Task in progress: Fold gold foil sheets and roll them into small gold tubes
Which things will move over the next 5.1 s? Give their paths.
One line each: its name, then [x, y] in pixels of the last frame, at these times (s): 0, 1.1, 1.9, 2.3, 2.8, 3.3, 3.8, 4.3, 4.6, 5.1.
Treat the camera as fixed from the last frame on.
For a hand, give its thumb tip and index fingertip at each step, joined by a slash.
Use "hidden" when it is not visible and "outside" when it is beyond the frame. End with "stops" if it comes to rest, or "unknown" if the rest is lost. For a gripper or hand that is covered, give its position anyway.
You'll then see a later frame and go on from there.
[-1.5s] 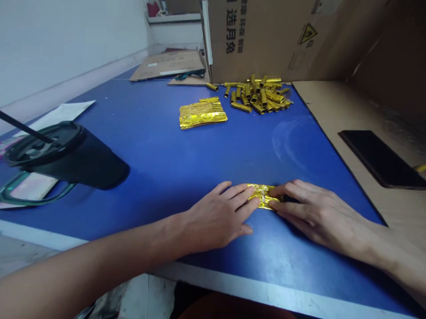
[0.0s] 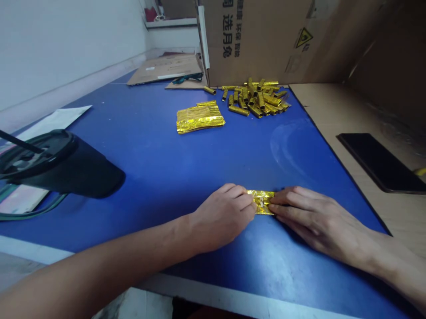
gold foil sheet: [262, 202] [269, 209] [267, 210] [264, 210] [261, 208] [259, 207] [267, 205] [265, 207] stops
left hand: [253, 216]/[254, 211] [256, 216]/[261, 207] [255, 217]/[260, 210] [255, 220]/[260, 212] [247, 200]/[248, 202] [248, 198]/[249, 202] [253, 226]/[264, 207] [252, 250]/[262, 212] [256, 255]/[263, 214] [252, 234]/[260, 218]
right hand: [282, 218]/[268, 217] [278, 201]/[276, 207] [275, 211]/[266, 208] [277, 213]/[268, 217] [278, 214]/[268, 216] [277, 215]/[266, 215] [278, 214]/[268, 217] [287, 223]/[268, 217] [285, 219]/[273, 216] [294, 223]/[276, 212]

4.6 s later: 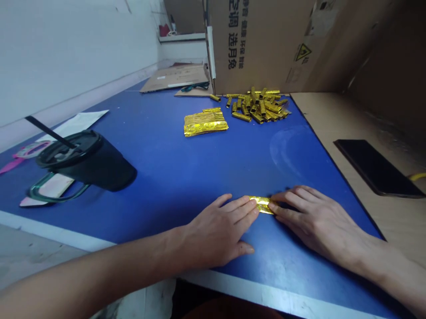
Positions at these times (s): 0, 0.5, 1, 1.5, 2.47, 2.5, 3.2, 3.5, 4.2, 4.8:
gold foil sheet: [262, 205] [264, 206] [264, 206] [267, 199] [274, 196] [275, 194] [273, 176] [263, 173] [268, 185] [266, 178]
left hand: [253, 247]/[260, 211] [249, 228]/[258, 214] [255, 213]/[251, 211] [256, 196]/[255, 196] [265, 196]/[265, 193] [266, 196]/[266, 189] [274, 181]/[274, 178] [255, 169]/[256, 176] [261, 175]/[260, 184] [258, 167]/[255, 176]
right hand: [280, 215]/[270, 212] [289, 219]/[272, 209] [283, 213]/[274, 211] [281, 198]/[280, 203] [282, 202]/[281, 205] [284, 200]/[282, 206] [279, 180]/[285, 192] [267, 165]/[270, 174] [267, 177]/[277, 190] [270, 180]/[275, 196]

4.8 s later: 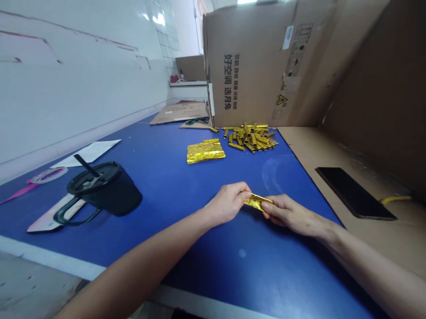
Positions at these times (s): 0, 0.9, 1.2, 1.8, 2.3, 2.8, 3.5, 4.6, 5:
gold foil sheet: [258, 202] [257, 196] [258, 196] [258, 193] [259, 198] [258, 202] [260, 204] stops
left hand: [250, 192]/[249, 200] [249, 188]/[248, 194] [253, 191]/[251, 192] [251, 190]/[250, 193] [252, 195]/[252, 198] [259, 204]/[255, 207] [260, 208]/[258, 214] [258, 206]/[254, 218] [255, 204]/[252, 217]
right hand: [260, 203]/[267, 218] [260, 199]/[262, 214] [261, 199]/[268, 214] [264, 196]/[265, 206] [259, 198]/[264, 208] [260, 198]/[267, 212] [263, 199]/[270, 214] [263, 198]/[267, 213] [265, 193]/[265, 210]

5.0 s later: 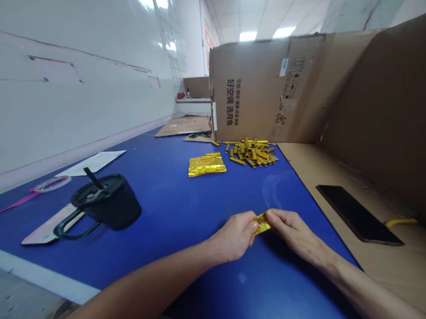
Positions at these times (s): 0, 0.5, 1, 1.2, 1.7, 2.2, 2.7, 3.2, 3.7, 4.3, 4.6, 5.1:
gold foil sheet: [262, 224] [261, 219] [259, 216] [257, 215] [257, 213] [257, 218] [259, 216] [259, 218] [259, 219] [259, 219] [257, 222] [255, 216]
left hand: [256, 222]/[253, 237] [255, 212]/[252, 223] [249, 204]/[247, 213] [248, 202]/[245, 212] [256, 209]/[250, 215] [257, 212]/[251, 218] [258, 210]/[252, 215] [250, 204]/[248, 212] [253, 207]/[250, 216] [253, 204]/[252, 217] [251, 206]/[250, 218] [246, 203]/[247, 214]
right hand: [266, 212]/[267, 230] [268, 211]/[276, 227] [267, 214]/[275, 230] [265, 217]/[271, 232] [265, 213]/[272, 230] [262, 219]/[270, 232] [265, 215]/[272, 232] [266, 217]/[271, 233] [263, 218]/[269, 233] [262, 216]/[266, 232] [263, 214]/[273, 233] [260, 216]/[266, 231]

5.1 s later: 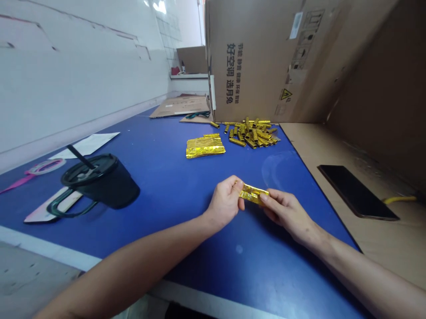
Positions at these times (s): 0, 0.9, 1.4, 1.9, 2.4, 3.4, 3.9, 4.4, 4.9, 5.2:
left hand: [244, 181]/[245, 192] [252, 182]/[249, 191] [249, 184]/[248, 194] [252, 186]/[252, 190] [249, 186]/[253, 184] [251, 203]/[250, 197] [246, 196]/[258, 189] [246, 185]/[256, 189] [249, 197]/[259, 192] [256, 200]/[261, 196]
right hand: [258, 194]/[263, 208] [262, 191]/[268, 206] [259, 194]/[265, 211] [259, 196]/[260, 204] [265, 192]/[259, 183] [256, 202]/[252, 200] [264, 197]/[259, 189] [267, 193]/[261, 190] [257, 203]/[254, 202] [257, 207]/[260, 220]

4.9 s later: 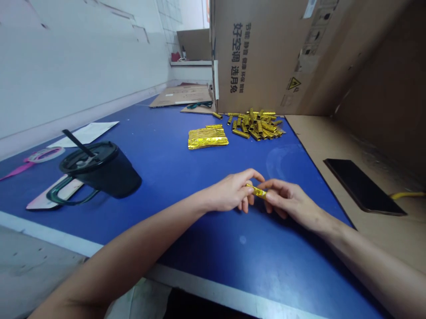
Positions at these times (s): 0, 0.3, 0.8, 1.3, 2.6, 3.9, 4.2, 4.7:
gold foil sheet: [258, 191] [261, 193] [257, 193] [260, 191] [261, 187] [260, 191] [260, 195] [258, 200]
left hand: [255, 189]/[265, 184] [262, 192]/[268, 188] [256, 185]/[246, 197] [261, 188]/[247, 197] [255, 179]/[248, 183] [256, 182]/[256, 191] [260, 188]/[257, 196] [265, 194]/[260, 202]
right hand: [263, 195]/[259, 194] [263, 199]/[266, 212] [260, 199]/[268, 211] [262, 197]/[268, 211] [270, 190]/[277, 203] [265, 198]/[276, 212] [263, 198]/[273, 211] [259, 202]/[261, 213]

